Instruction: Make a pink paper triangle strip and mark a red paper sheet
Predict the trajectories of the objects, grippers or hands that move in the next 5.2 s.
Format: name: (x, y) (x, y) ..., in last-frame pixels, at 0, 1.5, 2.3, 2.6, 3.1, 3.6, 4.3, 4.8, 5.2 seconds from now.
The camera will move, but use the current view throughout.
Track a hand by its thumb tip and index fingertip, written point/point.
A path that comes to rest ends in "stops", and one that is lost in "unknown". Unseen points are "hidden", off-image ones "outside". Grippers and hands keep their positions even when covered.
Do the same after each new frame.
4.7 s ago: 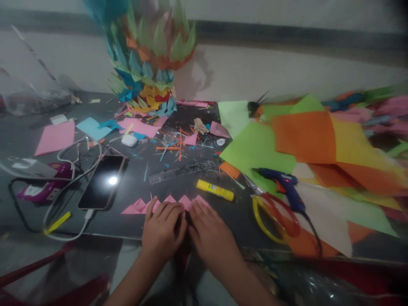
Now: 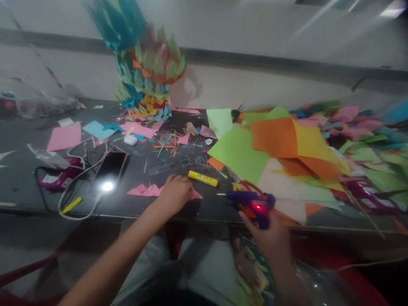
blue hot glue gun: (255, 202) (228, 197) (232, 199) (232, 202) (243, 201) (231, 204) (231, 203) (234, 206) (243, 201)
right hand: (242, 211)/(255, 213) (229, 206)/(231, 202) (234, 209)/(233, 202) (234, 211)/(234, 204) (233, 211)/(240, 206) (230, 215)/(233, 213) (232, 215)/(233, 208) (236, 217)/(236, 210) (231, 212)/(243, 210)

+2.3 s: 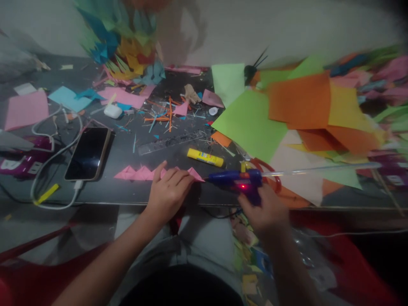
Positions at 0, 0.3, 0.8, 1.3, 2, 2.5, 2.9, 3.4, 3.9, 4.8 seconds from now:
blue hot glue gun: (241, 181) (241, 184) (255, 184) (239, 186) (240, 186) (243, 188) (254, 183) (290, 135) (284, 141) (284, 141)
folded pink paper triangle: (182, 109) (182, 109) (182, 109) (182, 109) (182, 109) (182, 109) (182, 109) (182, 109) (182, 108) (205, 109)
right hand: (243, 193)/(243, 185) (243, 196)/(243, 187) (241, 196)/(251, 189) (238, 200)/(241, 196) (240, 199)/(241, 191) (245, 202)/(245, 193) (239, 196)/(254, 192) (290, 143)/(293, 145) (189, 105)/(182, 104) (199, 119)/(202, 116)

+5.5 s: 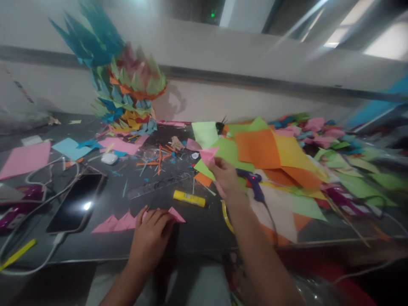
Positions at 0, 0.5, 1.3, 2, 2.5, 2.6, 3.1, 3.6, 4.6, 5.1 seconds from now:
pink paper triangle strip: (139, 221) (136, 224) (136, 224) (136, 224) (136, 224) (136, 225) (135, 224) (136, 225) (139, 232) (140, 232)
folded pink paper triangle: (208, 156) (210, 188) (195, 213) (199, 212) (196, 216) (194, 216) (186, 216) (184, 217) (183, 223) (183, 223)
left hand: (170, 221)/(174, 222) (170, 222)/(174, 222) (168, 223)/(172, 221) (168, 222)/(172, 221) (169, 222)/(173, 221) (169, 222)/(173, 221) (168, 222)/(172, 221) (171, 224)/(173, 223) (176, 228)/(175, 225) (175, 227)/(176, 226)
right hand: (206, 165)/(209, 165) (204, 194)/(207, 189) (196, 217)/(193, 204) (202, 221)/(202, 218) (200, 216)/(202, 207) (198, 215)/(199, 212) (187, 217)/(187, 211) (184, 218)/(182, 213) (186, 221)/(180, 216) (186, 223)/(180, 216)

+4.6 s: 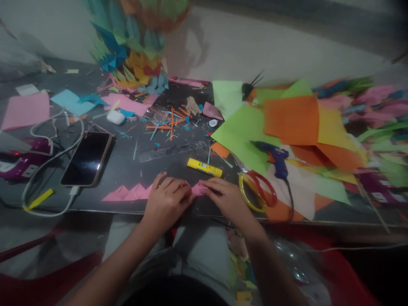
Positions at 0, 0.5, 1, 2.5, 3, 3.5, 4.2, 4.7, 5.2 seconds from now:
yellow glue stick: (205, 167) (205, 167) (205, 167) (206, 196) (205, 192) (206, 196) (205, 188) (205, 190) (205, 192)
left hand: (192, 193)/(191, 190) (191, 192)/(192, 190) (191, 202)/(193, 194) (183, 206)/(187, 205) (177, 196)/(182, 193) stops
right hand: (203, 188)/(197, 182) (202, 189)/(196, 182) (204, 197)/(196, 191) (194, 210)/(190, 189) (181, 216)/(191, 185) (178, 230)/(192, 190) (176, 216)/(193, 179) (175, 225)/(193, 183) (174, 227)/(194, 185)

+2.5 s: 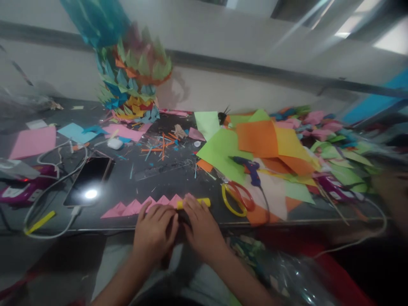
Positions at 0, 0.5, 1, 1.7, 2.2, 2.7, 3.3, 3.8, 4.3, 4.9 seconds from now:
left hand: (174, 212)/(177, 212) (169, 206)/(173, 203) stops
right hand: (185, 218)/(180, 199) (173, 224)/(181, 196) (171, 237)/(182, 200) (169, 224)/(183, 191) (168, 233)/(183, 194) (167, 235)/(183, 196) (171, 239)/(183, 202) (173, 225)/(183, 193) (170, 221)/(183, 190) (173, 230)/(185, 195)

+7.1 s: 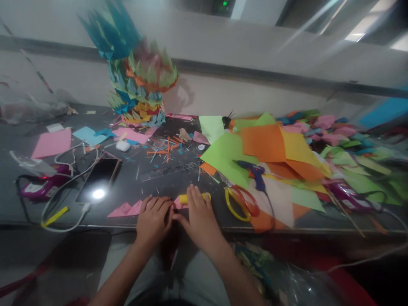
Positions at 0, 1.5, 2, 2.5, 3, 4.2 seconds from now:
pink paper triangle strip: (156, 207) (155, 206) (160, 206) (162, 207) (164, 206) (184, 211)
yellow glue stick: (194, 198) (195, 211) (209, 183) (195, 179) stops
left hand: (171, 206)/(175, 204) (171, 206)/(174, 204) (190, 201)/(193, 197) (202, 223)/(196, 204) (167, 223)/(166, 203) (165, 224)/(170, 208)
right hand: (174, 212)/(187, 188) (196, 217)/(191, 209) (208, 186)/(209, 181) (195, 186)/(191, 178) (186, 225)/(187, 207) (213, 213)/(210, 197)

